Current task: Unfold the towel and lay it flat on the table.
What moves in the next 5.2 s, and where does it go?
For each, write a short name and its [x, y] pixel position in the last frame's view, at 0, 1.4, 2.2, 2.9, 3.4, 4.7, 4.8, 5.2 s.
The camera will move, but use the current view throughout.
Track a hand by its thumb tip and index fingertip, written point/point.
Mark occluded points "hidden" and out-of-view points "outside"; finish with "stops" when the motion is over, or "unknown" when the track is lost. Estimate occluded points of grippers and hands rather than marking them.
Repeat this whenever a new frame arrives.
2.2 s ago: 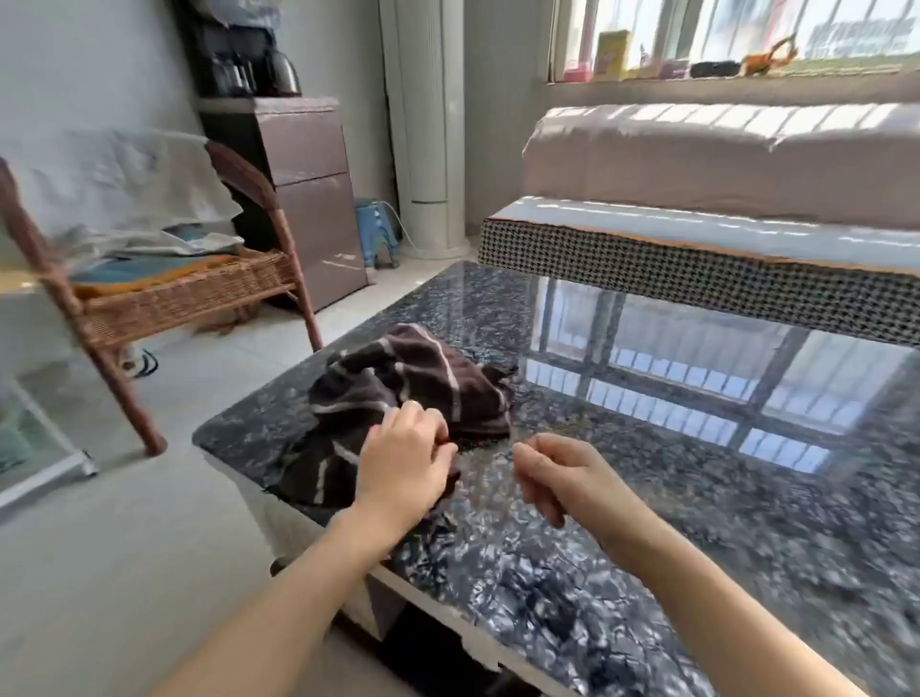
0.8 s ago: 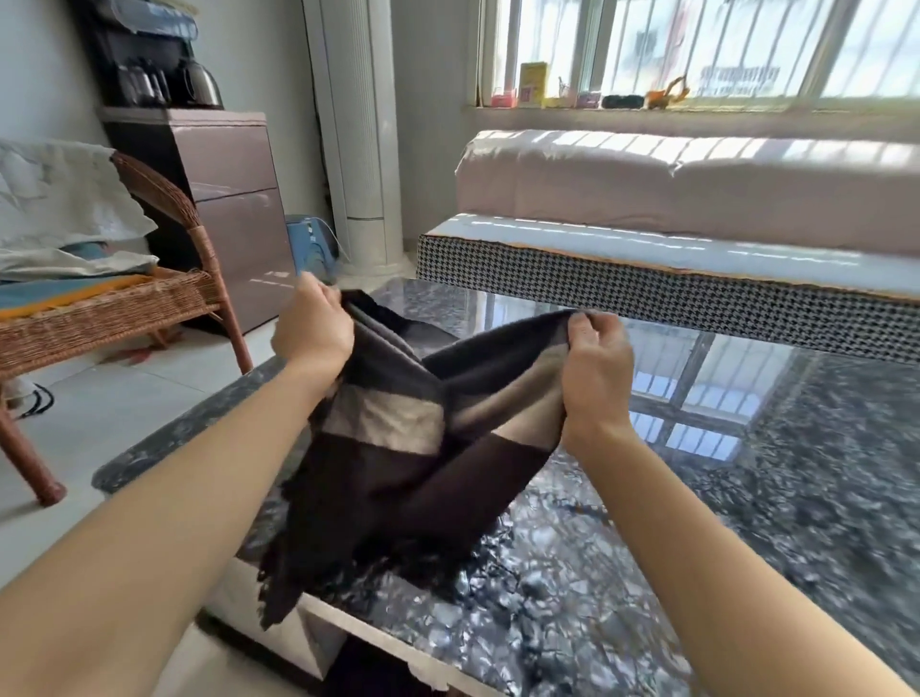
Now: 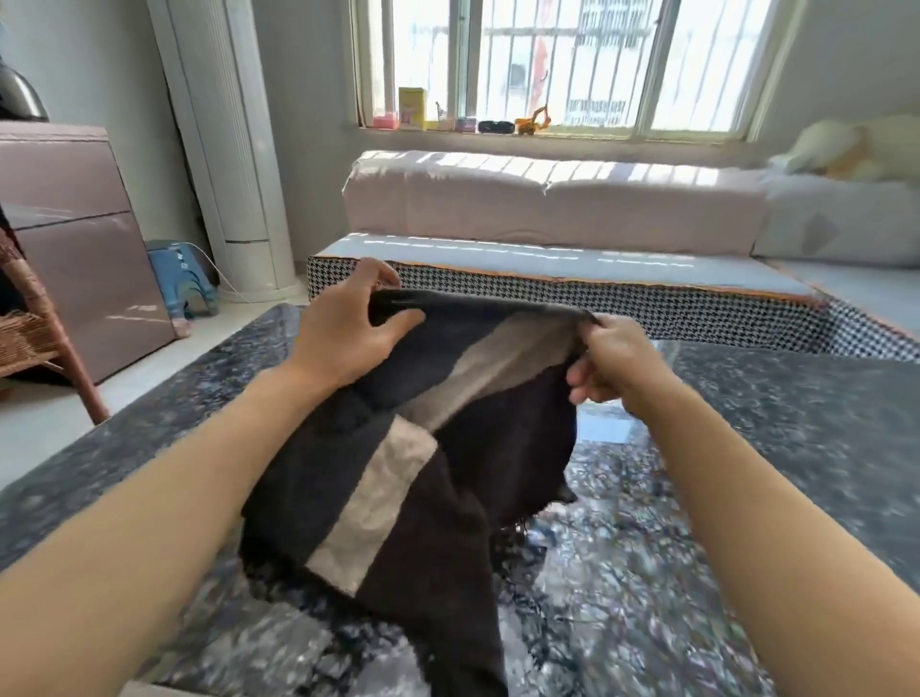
striped brown and grey towel: [424, 453] [629, 538] [542, 488] [503, 528] [524, 558] [500, 479] [490, 480] [472, 491]
left hand: [411, 305]/[394, 279] [598, 494]/[588, 484] [341, 516]/[355, 518] [299, 502]/[300, 502] [458, 458]/[492, 451] [378, 454]/[391, 430] [400, 455]/[414, 450] [417, 515]/[423, 510]
right hand: [580, 328]/[566, 342] [638, 466]/[644, 431] [613, 464]/[605, 478] [548, 528]/[531, 516] [562, 518]/[542, 474] [499, 524]/[507, 527] [469, 548]/[488, 543] [481, 521]/[488, 541]

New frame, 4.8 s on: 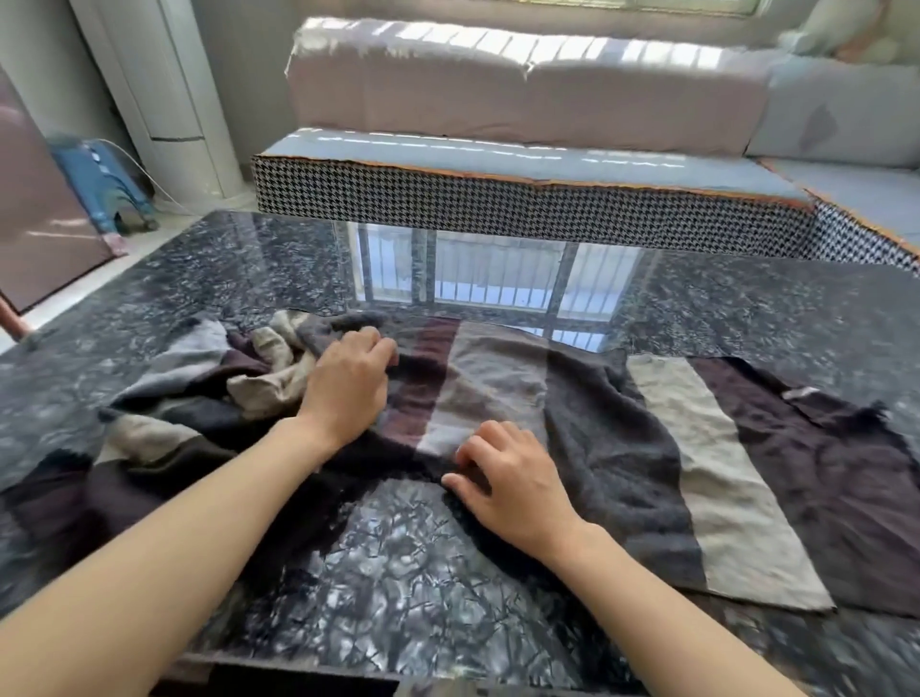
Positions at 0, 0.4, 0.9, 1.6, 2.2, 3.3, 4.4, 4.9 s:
striped brown and grey towel: [467, 402] [447, 414] [469, 449] [480, 455] [486, 446] [509, 433] [634, 382] [563, 376]
left hand: [365, 378]/[381, 372] [385, 443]/[393, 437] [497, 408]/[491, 372] [458, 382]/[446, 347] [638, 429]/[625, 387] [613, 395]/[593, 358] [748, 337]/[724, 306] [563, 379]/[560, 383]
right hand: [444, 475]/[465, 468] [457, 446]/[465, 466] [611, 400]/[615, 378] [680, 410]/[680, 406] [784, 398]/[765, 393] [732, 414]/[752, 388] [861, 379]/[877, 363] [615, 410]/[603, 397]

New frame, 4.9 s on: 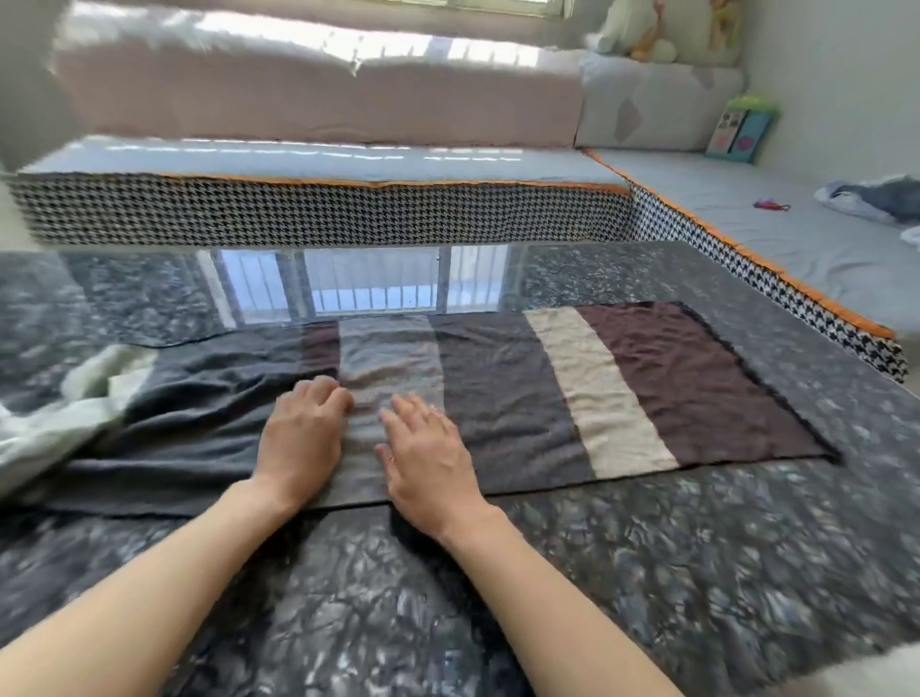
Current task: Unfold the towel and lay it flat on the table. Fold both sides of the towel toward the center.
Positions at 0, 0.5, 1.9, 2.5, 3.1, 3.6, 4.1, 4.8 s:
striped brown and grey towel: [345, 410] [262, 428] [317, 437] [419, 417] [440, 425] [382, 440] [239, 468] [213, 474]
left hand: [335, 417]/[344, 418] [235, 390]/[240, 376] [442, 458]/[432, 412] [558, 440]/[524, 395] [619, 456]/[578, 403] [505, 443]/[495, 393] [20, 517]/[60, 475] outside
right hand: [389, 443]/[392, 425] [154, 564]/[182, 520] [647, 433]/[675, 409] [660, 387]/[679, 364] [684, 386]/[702, 367] [525, 420]/[531, 370] [154, 580]/[138, 545] [95, 610]/[66, 609]

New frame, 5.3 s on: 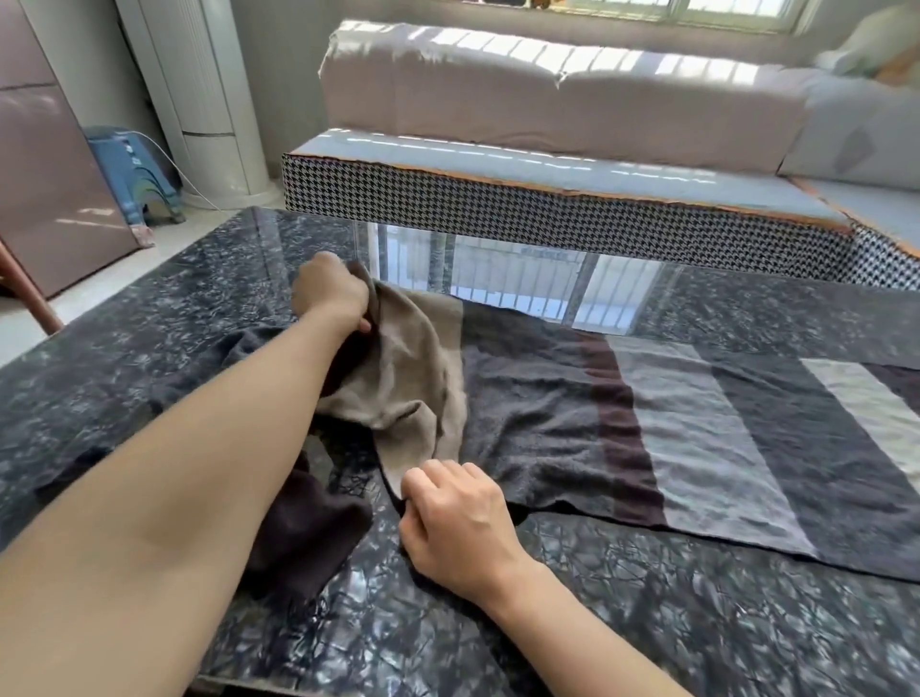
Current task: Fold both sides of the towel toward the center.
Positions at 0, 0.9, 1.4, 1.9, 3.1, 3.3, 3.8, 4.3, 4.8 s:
striped brown and grey towel: [503, 417] [497, 425] [482, 428] [464, 440] [541, 440] [562, 450] [569, 437] [637, 427] [675, 461]
left hand: [345, 278]/[347, 283] [467, 374]/[456, 354] [342, 376]/[365, 370] [192, 423]/[240, 398] [330, 345]/[343, 342] [427, 338]/[413, 329] [350, 406]/[383, 366] [447, 269]/[453, 250] [462, 381]/[457, 350]
right hand: [411, 503]/[415, 503] [410, 481]/[408, 478] [392, 480]/[379, 452] [350, 485]/[331, 494] [525, 382]/[546, 334] [404, 416]/[414, 355] [583, 312]/[549, 328] [753, 327]/[731, 341] [548, 427]/[549, 404]

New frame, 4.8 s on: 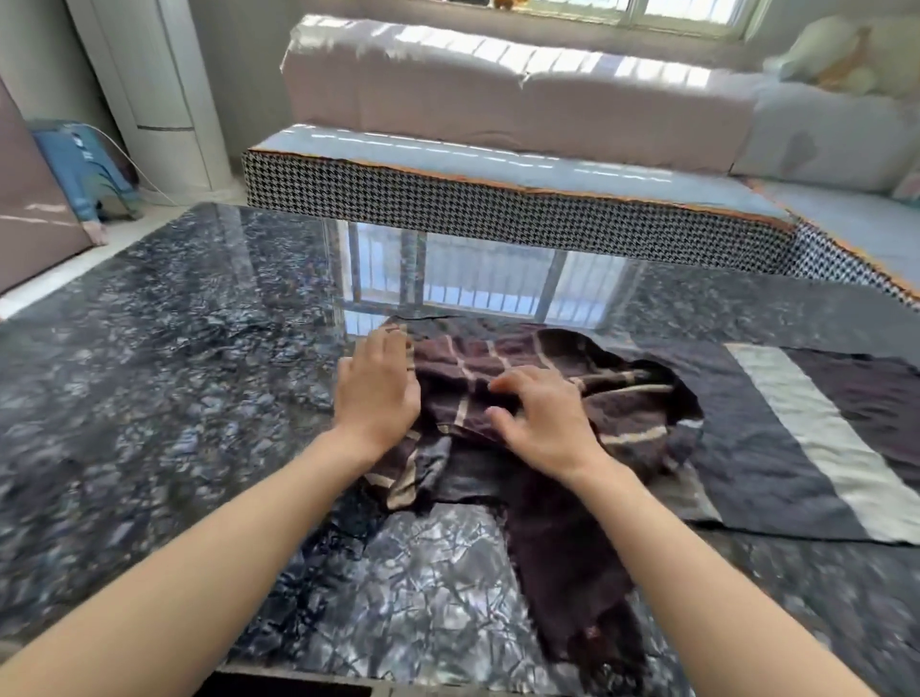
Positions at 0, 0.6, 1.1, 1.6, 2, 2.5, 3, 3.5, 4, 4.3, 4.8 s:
striped brown and grey towel: [604, 438] [613, 440] [641, 441] [639, 437] [630, 430] [597, 417] [540, 422] [486, 445] [457, 462] [474, 453] [470, 449]
left hand: [406, 369]/[402, 340] [423, 392]/[426, 331] [456, 376]/[467, 357] [451, 355]/[458, 328] [437, 357]/[450, 342] [389, 295]/[411, 266] [393, 368]/[387, 333] [306, 412]/[306, 365] [434, 384]/[490, 363] [461, 418]/[477, 424] [449, 403]/[467, 416]
right hand: [486, 411]/[491, 389] [683, 334]/[682, 327] [595, 402]/[596, 379] [618, 402]/[607, 380] [477, 410]/[498, 402] [366, 355]/[362, 346] [388, 395]/[372, 390] [452, 436]/[437, 425] [456, 457]/[443, 441] [468, 463]/[467, 437] [465, 432]/[483, 415]

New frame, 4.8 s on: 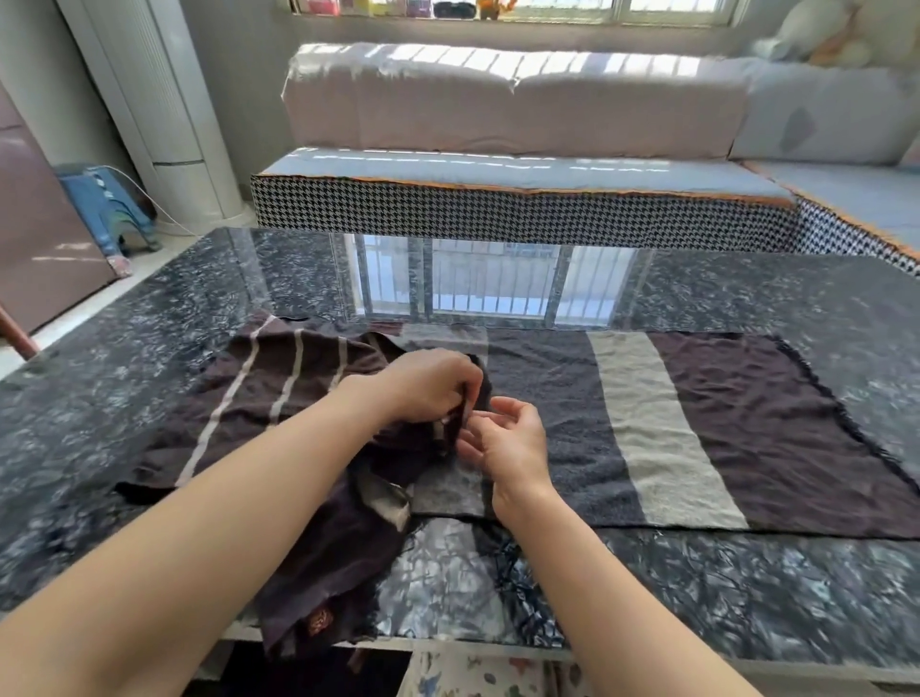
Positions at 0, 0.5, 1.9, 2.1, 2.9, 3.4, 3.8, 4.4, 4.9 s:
striped brown and grey towel: [474, 431] [480, 429] [456, 474] [454, 494] [514, 483] [511, 482] [496, 489] [493, 471] [489, 475]
left hand: [452, 391]/[471, 401] [427, 258]/[426, 261] [424, 432]/[424, 423] [425, 408]/[418, 414] [545, 374]/[541, 373] [550, 369]/[551, 370] [573, 400]/[563, 393] [515, 329]/[515, 334] [489, 327]/[493, 329]
right hand: [468, 415]/[485, 400] [499, 354]/[480, 372] [597, 499]/[620, 495] [603, 453]/[612, 463] [704, 414]/[708, 413] [696, 408]/[698, 410] [689, 428]/[693, 430] [749, 356]/[752, 355] [717, 394]/[722, 385]

